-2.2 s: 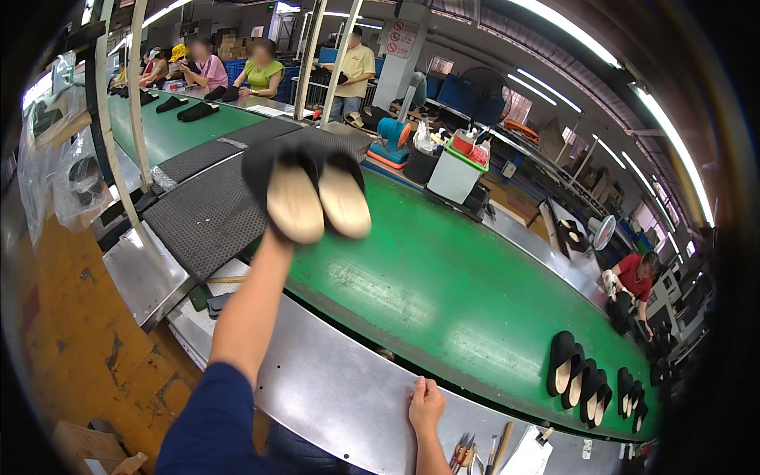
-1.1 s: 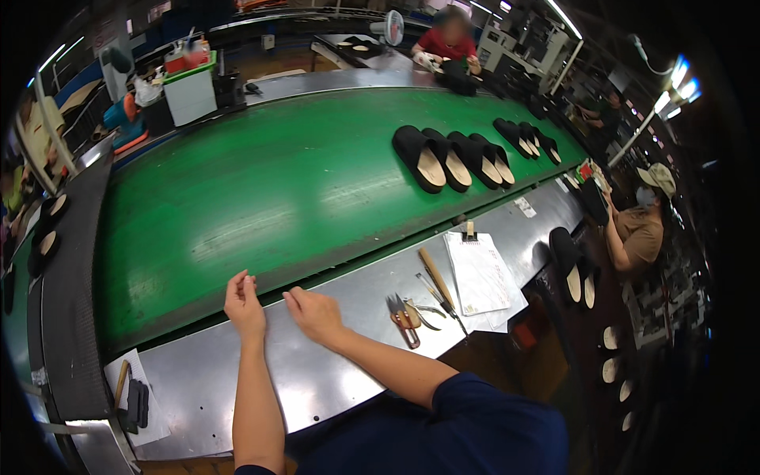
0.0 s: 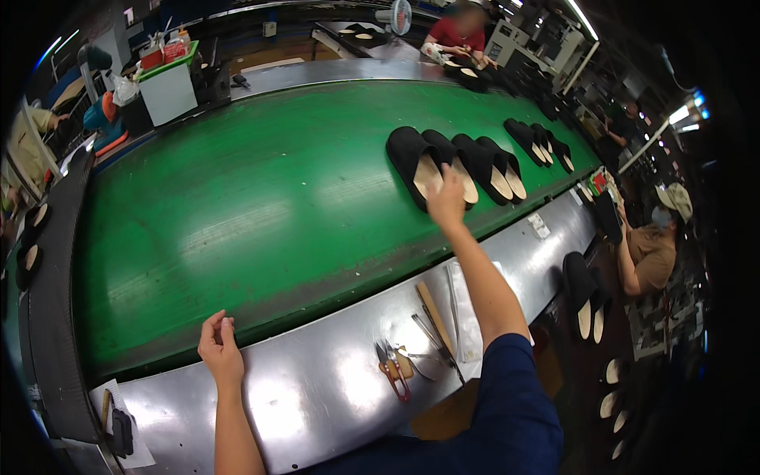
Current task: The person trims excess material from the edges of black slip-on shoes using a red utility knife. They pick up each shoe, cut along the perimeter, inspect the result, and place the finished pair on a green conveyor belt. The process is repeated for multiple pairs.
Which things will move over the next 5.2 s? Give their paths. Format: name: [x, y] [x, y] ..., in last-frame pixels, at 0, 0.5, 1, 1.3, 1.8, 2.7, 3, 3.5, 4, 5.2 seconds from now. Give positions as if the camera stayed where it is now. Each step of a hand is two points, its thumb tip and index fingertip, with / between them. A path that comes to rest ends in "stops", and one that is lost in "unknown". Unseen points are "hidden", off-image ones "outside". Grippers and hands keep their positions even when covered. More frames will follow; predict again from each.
black slip-on shoe: [414, 165] [407, 175] [263, 380] [244, 421] [256, 441] [267, 441] [265, 443] [263, 442] [261, 441] [246, 400]
black slip-on shoe: [452, 165] [442, 173] [299, 393] [267, 451] stops
red-handled thread snips: [393, 372] [393, 372] [393, 372] [390, 367] [384, 359] [301, 414] [293, 410] [291, 406] [345, 377] [419, 335]
left hand: [224, 320]/[224, 313] [238, 324]/[232, 318] [208, 386]/[240, 353] [200, 423]/[227, 398] [206, 437]/[230, 408] [223, 435]/[258, 407] [218, 436]/[255, 409] unknown
right hand: [427, 182]/[446, 166] [430, 169]/[439, 175] [305, 359]/[322, 361] [372, 364]/[378, 354] [397, 360]/[388, 343] [312, 415]/[302, 401] [305, 414]/[297, 400] [301, 411]/[294, 394] [355, 385]/[345, 355] [408, 348]/[418, 328]

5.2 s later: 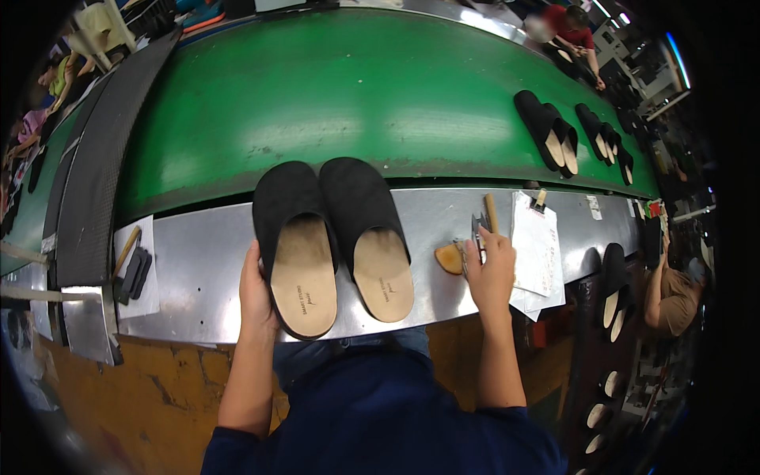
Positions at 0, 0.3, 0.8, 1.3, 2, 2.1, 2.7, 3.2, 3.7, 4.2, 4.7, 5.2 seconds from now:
black slip-on shoe: [294, 249] [299, 254] [272, 200] [281, 192] [280, 198] [283, 199] [268, 204] [270, 213] [261, 225] [252, 201] [265, 212] [245, 220]
black slip-on shoe: [367, 239] [363, 239] [353, 163] [372, 166] [366, 173] [366, 173] [354, 178] [360, 185] [374, 192] [366, 162] [379, 183] [359, 200]
left hand: [256, 247]/[285, 239] [300, 269]/[277, 246] [257, 244]/[281, 208] [263, 231]/[282, 196] [242, 204]/[266, 183] [238, 204]/[271, 182] [221, 211]/[256, 184] [231, 239]/[257, 208] [227, 247]/[243, 226] [208, 265]/[222, 226] [209, 264]/[230, 230] [216, 297]/[219, 251]
right hand: [466, 246]/[479, 233] [383, 251]/[392, 226] [387, 171]/[349, 175] [400, 171]/[361, 170] [405, 166]/[369, 155] [408, 165]/[373, 151] [395, 164]/[379, 144] [397, 176]/[361, 173] [396, 187]/[366, 183] [423, 180]/[391, 177] [437, 193]/[384, 181] [412, 172]/[368, 183]

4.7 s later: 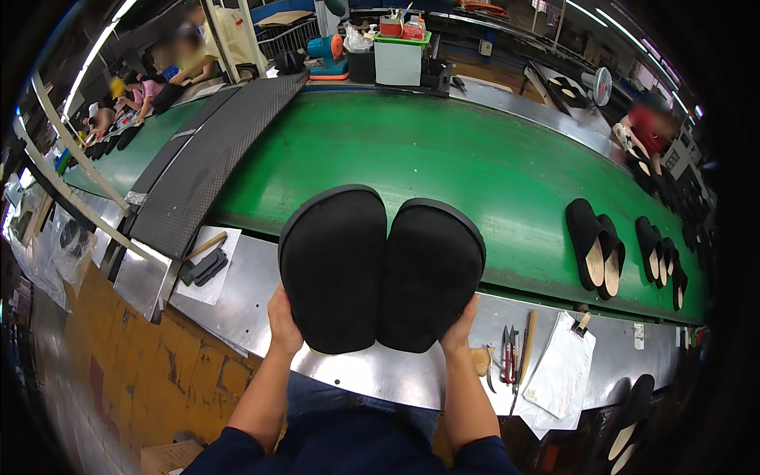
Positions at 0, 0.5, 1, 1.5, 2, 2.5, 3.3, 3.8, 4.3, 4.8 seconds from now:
black slip-on shoe: [334, 268] [315, 269] [322, 268] [301, 295] [305, 267] [307, 266] [316, 267] [303, 280] [289, 281] [279, 280]
black slip-on shoe: [430, 274] [407, 285] [357, 300] stops
red-handled thread snips: [509, 355] [509, 355] [509, 355] [509, 355] [512, 344] [471, 330] [322, 352] [316, 389] [309, 372] [299, 366]
left hand: [274, 289]/[301, 272] [270, 315]/[286, 283] [282, 320]/[296, 283] [287, 339]/[236, 225] [288, 276]/[255, 196] [310, 299]/[272, 201] [324, 342]/[295, 217] [327, 345]/[269, 232] [317, 334]/[248, 232] [315, 332]/[236, 239]
right hand: [477, 295]/[438, 274] [463, 272]/[426, 272] [447, 324]/[458, 301] [375, 332]/[394, 288] [507, 357]/[515, 348] [461, 342]/[465, 293] [319, 334]/[305, 307] [311, 377]/[299, 347] [296, 358]/[289, 335] [289, 347]/[281, 332]

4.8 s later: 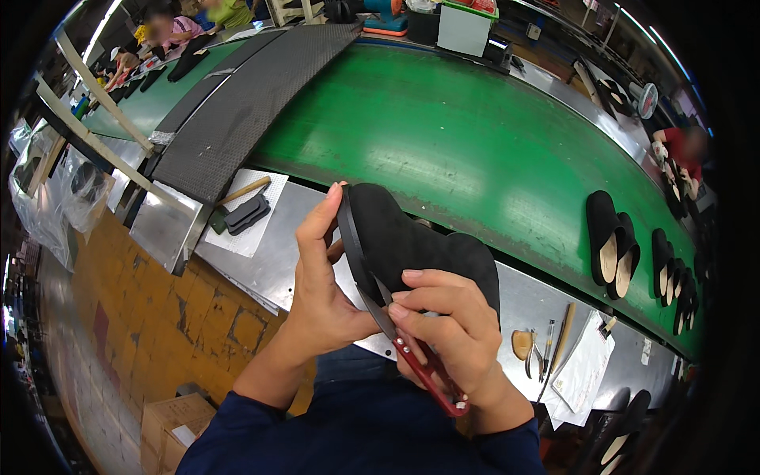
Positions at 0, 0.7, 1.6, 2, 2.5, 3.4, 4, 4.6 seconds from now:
black slip-on shoe: [386, 245] [383, 257] [393, 244] [397, 249] [399, 255] [405, 264] [397, 251] [391, 249]
red-handled thread snips: [418, 354] [427, 369] [414, 357] [407, 363] [412, 373] [438, 404] [422, 372] [422, 369]
left hand: [413, 308]/[336, 187] [410, 323]/[337, 196] [410, 311]/[355, 184] [411, 324]/[360, 186] [416, 334]/[367, 204] [411, 340]/[369, 201] [417, 319]/[355, 186] [415, 317]/[353, 181]
right hand: [393, 327]/[398, 312] [399, 352]/[395, 326] [399, 333]/[404, 313] [395, 344]/[397, 321] [397, 338]/[404, 315] [396, 372]/[408, 349] [393, 345]/[403, 324] [390, 339]/[397, 317]

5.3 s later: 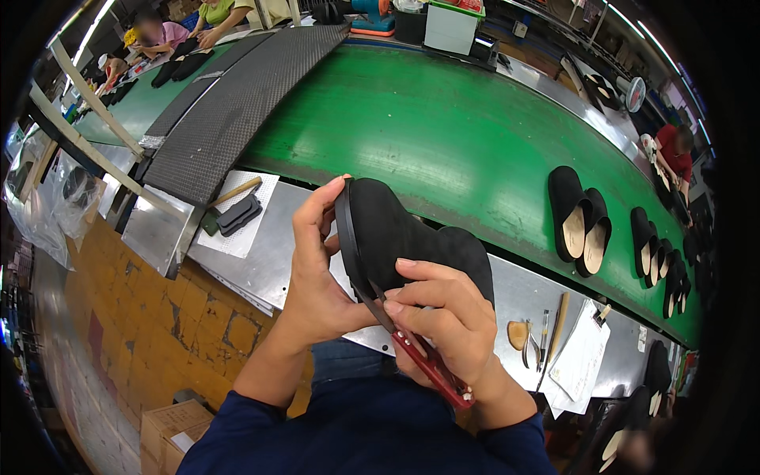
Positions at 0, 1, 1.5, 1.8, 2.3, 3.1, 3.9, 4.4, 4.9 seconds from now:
black slip-on shoe: [382, 241] [383, 242] [384, 242] [385, 243] [388, 245] [383, 246] [391, 248] [357, 272] [357, 272]
red-handled thread snips: [419, 353] [424, 356] [415, 351] [435, 355] [427, 357] [428, 356] [500, 358] [502, 331] [480, 336]
right hand: [386, 332]/[391, 307] [394, 330]/[398, 314] [393, 330]/[396, 314] [397, 338]/[401, 314] [399, 339]/[400, 316] [387, 341]/[397, 309] [470, 332]/[479, 306] [482, 323]/[513, 298] [450, 333]/[489, 318]

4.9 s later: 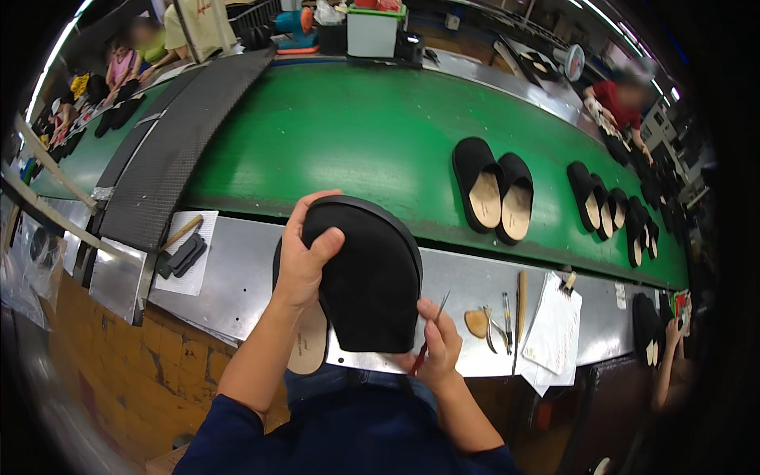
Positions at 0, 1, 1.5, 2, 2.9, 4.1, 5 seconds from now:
black slip-on shoe: [303, 330] [303, 330] [303, 330] [303, 330] [360, 258] [386, 243] [364, 258]
black slip-on shoe: [366, 275] [385, 286] [386, 246] [416, 244] [424, 251] [443, 248] [447, 257]
red-handled thread snips: [429, 336] [537, 324] [497, 315] stops
left hand: [345, 236]/[331, 193] [392, 299]/[361, 227] [330, 238]/[366, 225] [272, 274]/[250, 246] [305, 264]/[310, 235] [318, 280]/[311, 221] [298, 305]/[300, 241]
right hand: [400, 338]/[432, 317] [502, 302]/[510, 275] [495, 324]/[499, 303] [453, 226]/[413, 214] [441, 248]/[415, 233] [428, 247]/[410, 232] [413, 265]/[409, 251]

